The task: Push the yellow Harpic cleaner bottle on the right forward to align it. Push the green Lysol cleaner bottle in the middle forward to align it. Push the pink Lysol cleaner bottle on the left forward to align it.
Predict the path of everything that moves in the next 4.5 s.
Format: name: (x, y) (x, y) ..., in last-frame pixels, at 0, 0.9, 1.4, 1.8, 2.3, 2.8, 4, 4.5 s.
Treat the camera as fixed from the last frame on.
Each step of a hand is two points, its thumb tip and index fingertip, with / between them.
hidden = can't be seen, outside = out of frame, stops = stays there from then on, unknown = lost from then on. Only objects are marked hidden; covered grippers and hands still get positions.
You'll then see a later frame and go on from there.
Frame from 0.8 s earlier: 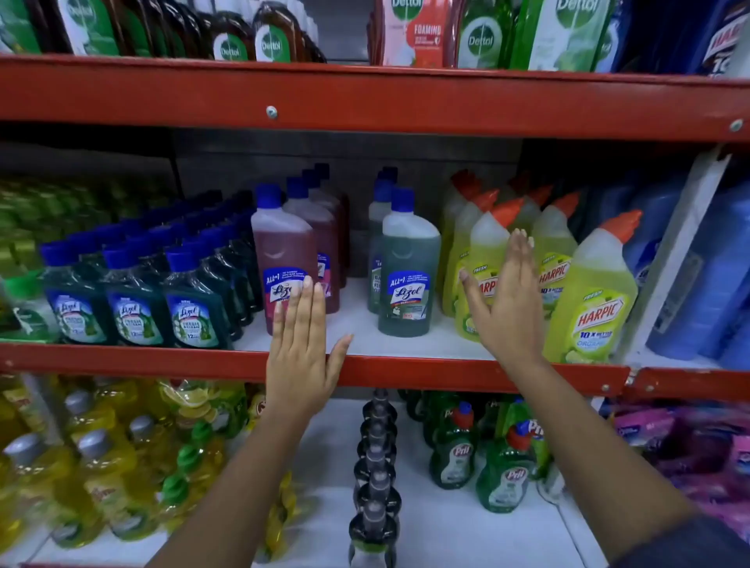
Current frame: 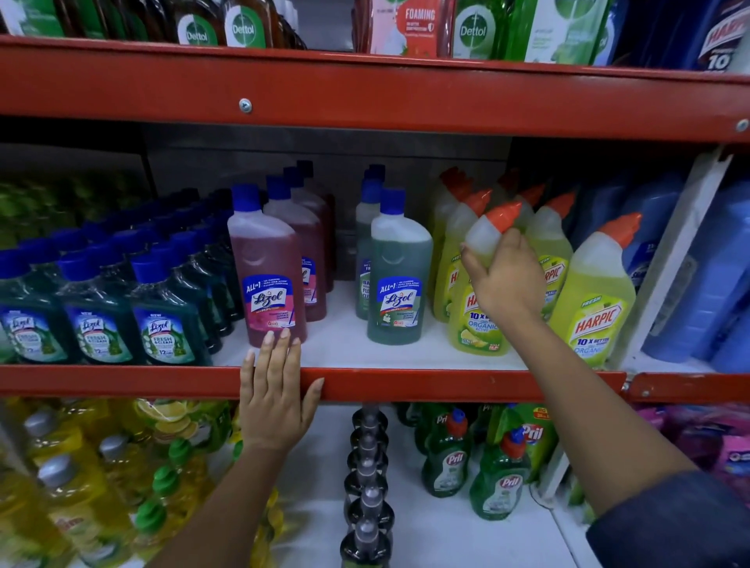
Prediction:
yellow Harpic bottle with orange cap: (483, 288) (495, 301) (508, 301) stops
green Lizol bottle with blue cap: (397, 274) (397, 274) (397, 274) (386, 275) (392, 284) (395, 293) stops
pink Lizol bottle with blue cap: (267, 271) (267, 271) (267, 271) (267, 271) (267, 271) (267, 271) (258, 275) (249, 285)
left hand: (312, 365)/(284, 333) (314, 368)/(283, 339) (312, 367)/(287, 339) (312, 368)/(289, 339) (312, 367)/(289, 339) (312, 367)/(288, 340) (230, 374)/(199, 333) (230, 375)/(199, 333)
right hand: (467, 242)/(502, 247) (471, 277)/(529, 240) (368, 264)/(422, 213) (372, 227)/(405, 226) (376, 236)/(410, 235) (377, 244)/(414, 236) (224, 228)/(269, 218) (208, 237)/(257, 224)

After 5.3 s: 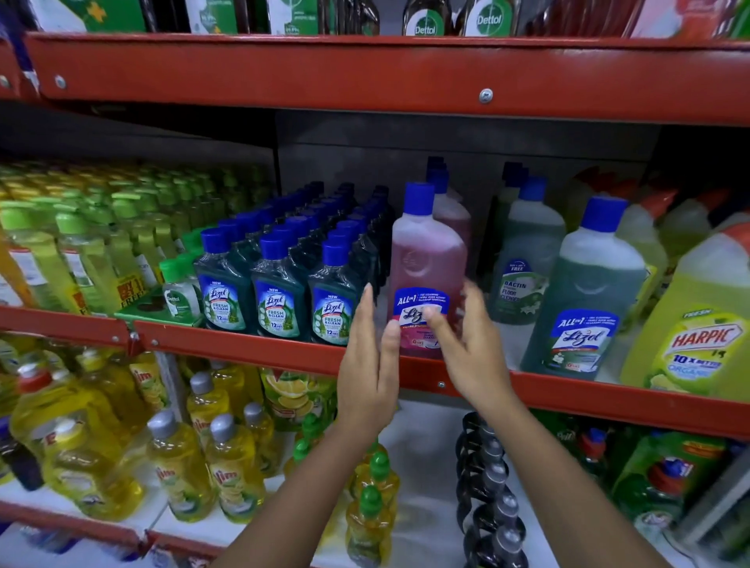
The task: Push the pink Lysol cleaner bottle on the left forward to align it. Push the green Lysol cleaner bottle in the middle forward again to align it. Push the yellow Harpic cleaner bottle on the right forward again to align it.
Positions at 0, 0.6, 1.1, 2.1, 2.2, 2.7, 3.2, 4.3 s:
green Lizol bottle with blue cap: (582, 295) (582, 295) (582, 295) (599, 295) (600, 294) (573, 292) (576, 292) (602, 301)
pink Lizol bottle with blue cap: (424, 275) (437, 279) stops
left hand: (395, 323)/(370, 279) (398, 314)/(408, 290) (407, 310)/(416, 289) (591, 316)/(572, 286) (591, 315)/(582, 288) (558, 311)/(524, 289) (549, 315)/(540, 289) (731, 317)/(728, 321)
right hand: (424, 304)/(449, 275) (440, 323)/(460, 303) (447, 324)/(466, 303) (583, 338)/(601, 323) (582, 337)/(598, 323) (562, 334)/(586, 319) (564, 333)/(585, 317) (727, 353)/(734, 335)

